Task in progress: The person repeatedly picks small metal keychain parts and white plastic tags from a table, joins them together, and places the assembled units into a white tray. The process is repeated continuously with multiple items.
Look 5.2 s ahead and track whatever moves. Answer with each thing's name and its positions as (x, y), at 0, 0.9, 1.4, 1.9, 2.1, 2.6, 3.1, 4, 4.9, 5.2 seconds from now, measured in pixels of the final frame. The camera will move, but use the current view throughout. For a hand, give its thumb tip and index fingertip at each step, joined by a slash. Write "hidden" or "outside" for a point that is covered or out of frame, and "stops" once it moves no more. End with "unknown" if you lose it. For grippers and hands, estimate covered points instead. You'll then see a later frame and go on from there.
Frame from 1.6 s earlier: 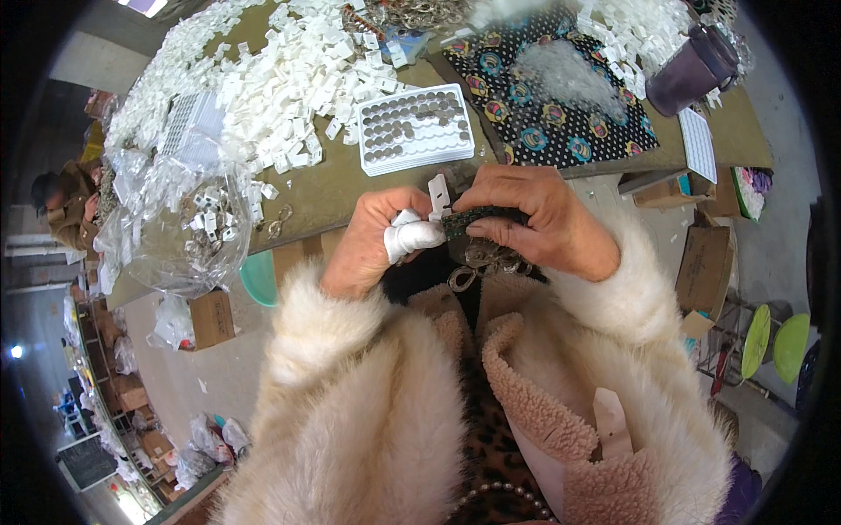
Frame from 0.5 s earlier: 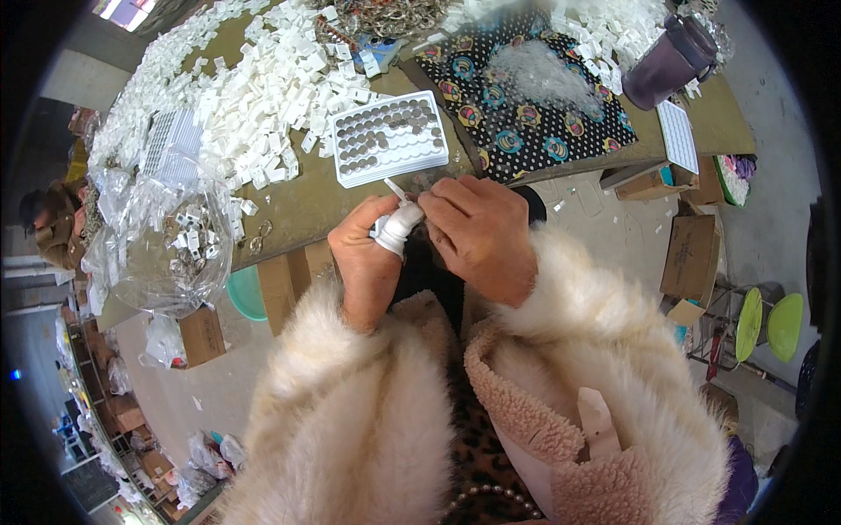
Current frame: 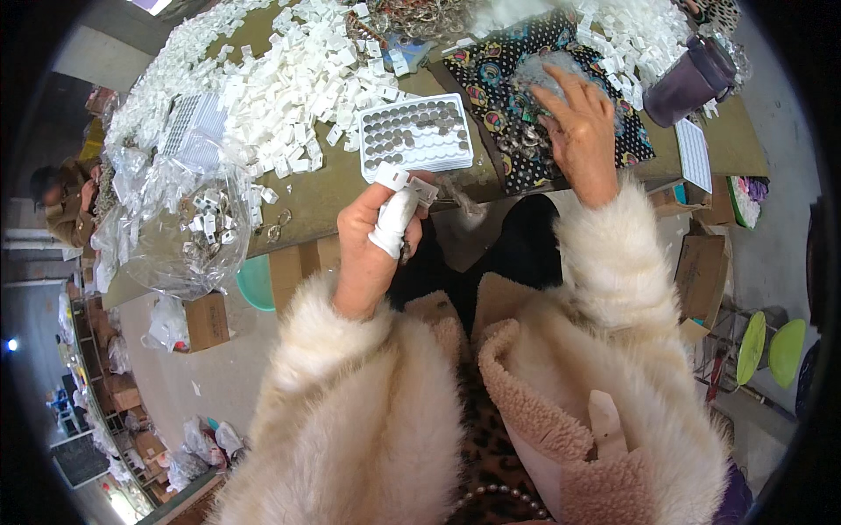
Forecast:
small white hinged plastic keychain case: (406, 184) (407, 181) (426, 189) (418, 186) (434, 187) (429, 193) (363, 182) (374, 172) (360, 186) (360, 185)
left hand: (410, 193)/(425, 180) (401, 189)/(421, 182) (428, 197)/(439, 188) (420, 194)/(434, 181) (422, 197)/(440, 204) (439, 218)/(440, 196) (372, 203)/(385, 194) (382, 196)/(397, 192) (366, 201)/(377, 193) (368, 197)/(381, 189)
right hand: (541, 106)/(539, 90) (451, 194)/(459, 190) (459, 202)/(460, 197) (448, 197)/(451, 190) (443, 210)/(453, 188) (446, 219)/(442, 211) (409, 157)/(401, 149) (395, 171)/(391, 161) (388, 162)/(387, 155) (391, 162)/(396, 156)

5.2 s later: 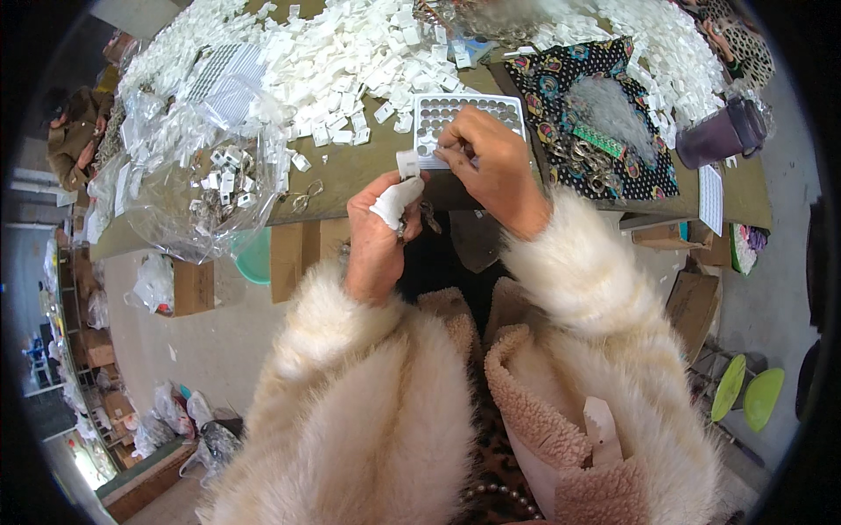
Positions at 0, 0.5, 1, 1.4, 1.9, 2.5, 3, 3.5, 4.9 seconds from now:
small white hinged plastic keychain case: (409, 168) (446, 169) (447, 172) (448, 176) (446, 175) (481, 198) (491, 211) (475, 207) (472, 202)
left hand: (416, 182)/(429, 177) (453, 186)/(461, 186) (453, 198)/(457, 186) (458, 201)/(455, 183) (453, 198)/(452, 182) (480, 215)/(483, 217) (480, 213)/(492, 229) (464, 198)/(477, 207) (459, 196)/(472, 207)
right hand: (444, 151)/(451, 147) (465, 177)/(468, 167) (465, 187)/(467, 175) (465, 189)/(467, 182) (473, 192)/(460, 183) (487, 188)/(486, 181) (494, 199)/(490, 191) (475, 222)/(482, 190) (562, 106)/(567, 107)

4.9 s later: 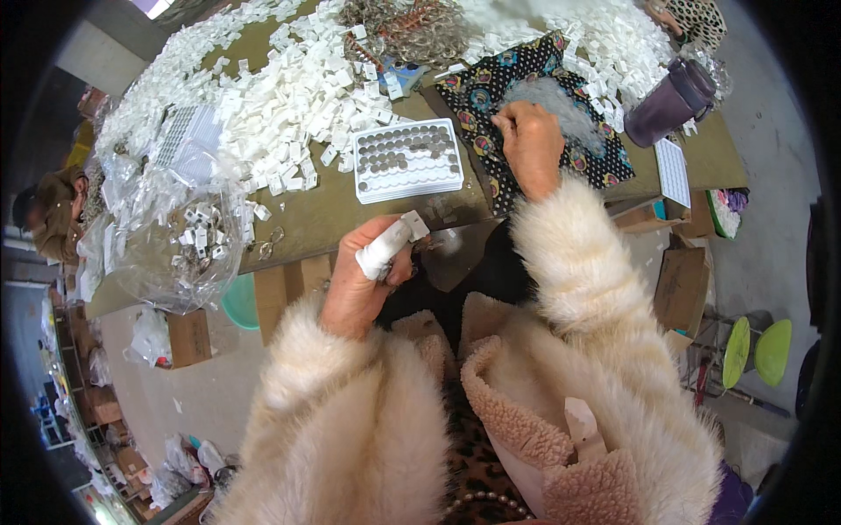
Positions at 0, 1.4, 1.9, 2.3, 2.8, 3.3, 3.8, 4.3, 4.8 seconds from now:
small white hinged plastic keychain case: (414, 227) (439, 212) (434, 209) (435, 210) (427, 212) (436, 216) (430, 221) (429, 227) (169, 221)
left hand: (398, 224)/(417, 232) (426, 210)/(438, 204) (421, 210)/(432, 201) (422, 211)/(431, 191) (413, 211)/(433, 207) (417, 205)/(438, 228) (417, 215)/(435, 242) (416, 215)/(427, 232) (181, 222)/(166, 208)
right hand: (499, 116)/(503, 115) (455, 208)/(459, 201) (448, 203)/(450, 196) (455, 192)/(456, 187) (453, 202)/(451, 194) (446, 210)/(447, 202) (445, 216)/(443, 208) (442, 233)/(438, 220) (534, 134)/(530, 124)

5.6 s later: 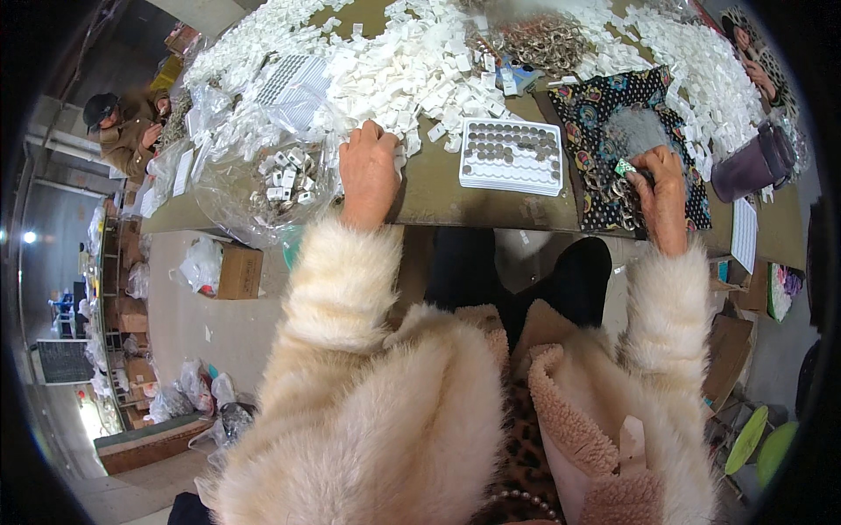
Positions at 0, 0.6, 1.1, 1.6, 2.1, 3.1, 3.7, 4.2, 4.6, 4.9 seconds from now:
green circuit board strip with metal keyrings: (627, 177) (563, 226) (552, 241) (531, 243) (530, 235) (651, 193) stops
small white hinged plastic keychain case: hidden (507, 188) (524, 200) (509, 200) (511, 199) (494, 188) (512, 202) (515, 191) (512, 201) (523, 202)
left hand: (389, 156)/(395, 145) (500, 200)/(506, 180) (521, 221)/(526, 207) (512, 222)/(515, 212) (513, 214)/(510, 204) (504, 205)/(510, 186) (517, 210)/(518, 190) (503, 197)/(517, 181) (518, 216)/(520, 188) (509, 205)/(526, 203)
right hand: (634, 173)/(638, 160) (563, 213)/(557, 193) (547, 230)/(550, 213) (527, 231)/(533, 216) (542, 223)/(547, 208) (536, 218)/(542, 219) (546, 222)/(548, 218) (542, 218)/(546, 217) (546, 214)/(548, 211) (533, 214)/(542, 199)

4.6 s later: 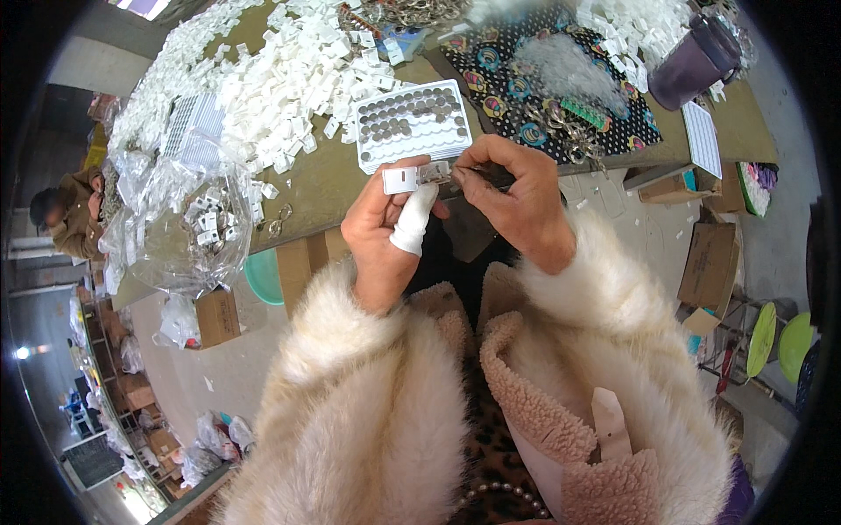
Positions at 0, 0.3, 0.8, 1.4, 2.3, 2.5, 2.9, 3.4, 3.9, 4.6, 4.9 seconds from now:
left hand: (428, 189)/(422, 159) (414, 181)/(435, 172) (422, 198)/(433, 191) (407, 193)/(420, 178) (419, 184)/(427, 173) (418, 179)/(429, 170) (429, 176)/(441, 172) (426, 179)/(440, 170) (419, 183)/(431, 184) (421, 178)/(431, 168) (427, 184)/(432, 171)
right hand: (459, 177)/(461, 174) (441, 183)/(448, 163) (439, 206)/(440, 194) (469, 136)/(458, 131) (474, 121)/(459, 115) (473, 127)/(460, 124) (442, 168)/(437, 158) (439, 162)/(437, 157) (440, 149)/(437, 142) (429, 162)/(429, 151) (436, 169)/(429, 159)

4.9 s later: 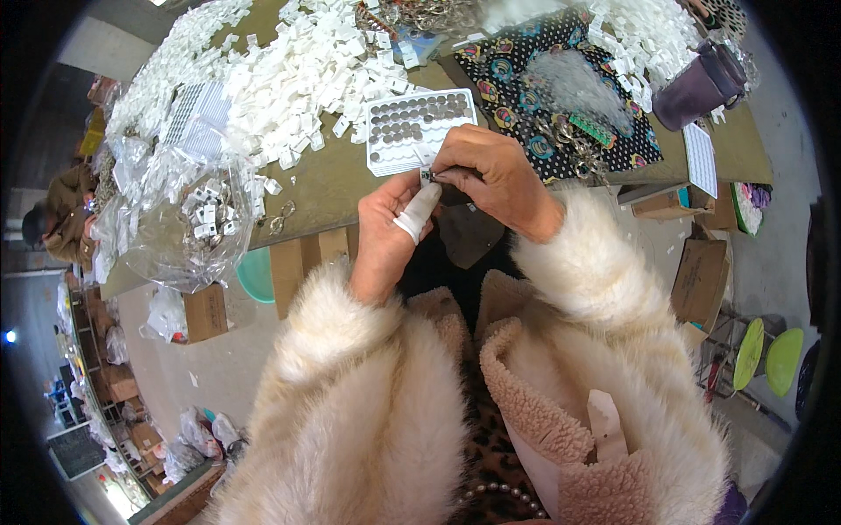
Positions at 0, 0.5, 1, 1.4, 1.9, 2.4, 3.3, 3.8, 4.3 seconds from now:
small white hinged plastic keychain case: (424, 171) (446, 177) (466, 195) (455, 209) (460, 206) (463, 207) (473, 194) stops
left hand: (436, 190)/(441, 177) (446, 196)/(451, 189) (443, 196)/(468, 196) (435, 190)/(471, 188) (442, 207)/(464, 203) (447, 209)/(462, 206) (459, 196)/(479, 196) (464, 190)/(482, 198) (467, 191)/(479, 203)
right hand: (446, 176)/(440, 165) (453, 174)/(452, 163) (468, 195)/(462, 179) (459, 215)/(460, 188) (510, 174)/(509, 162) (530, 139)/(526, 129) (525, 150)/(523, 151) (494, 188)/(495, 183) (480, 188)/(480, 185)

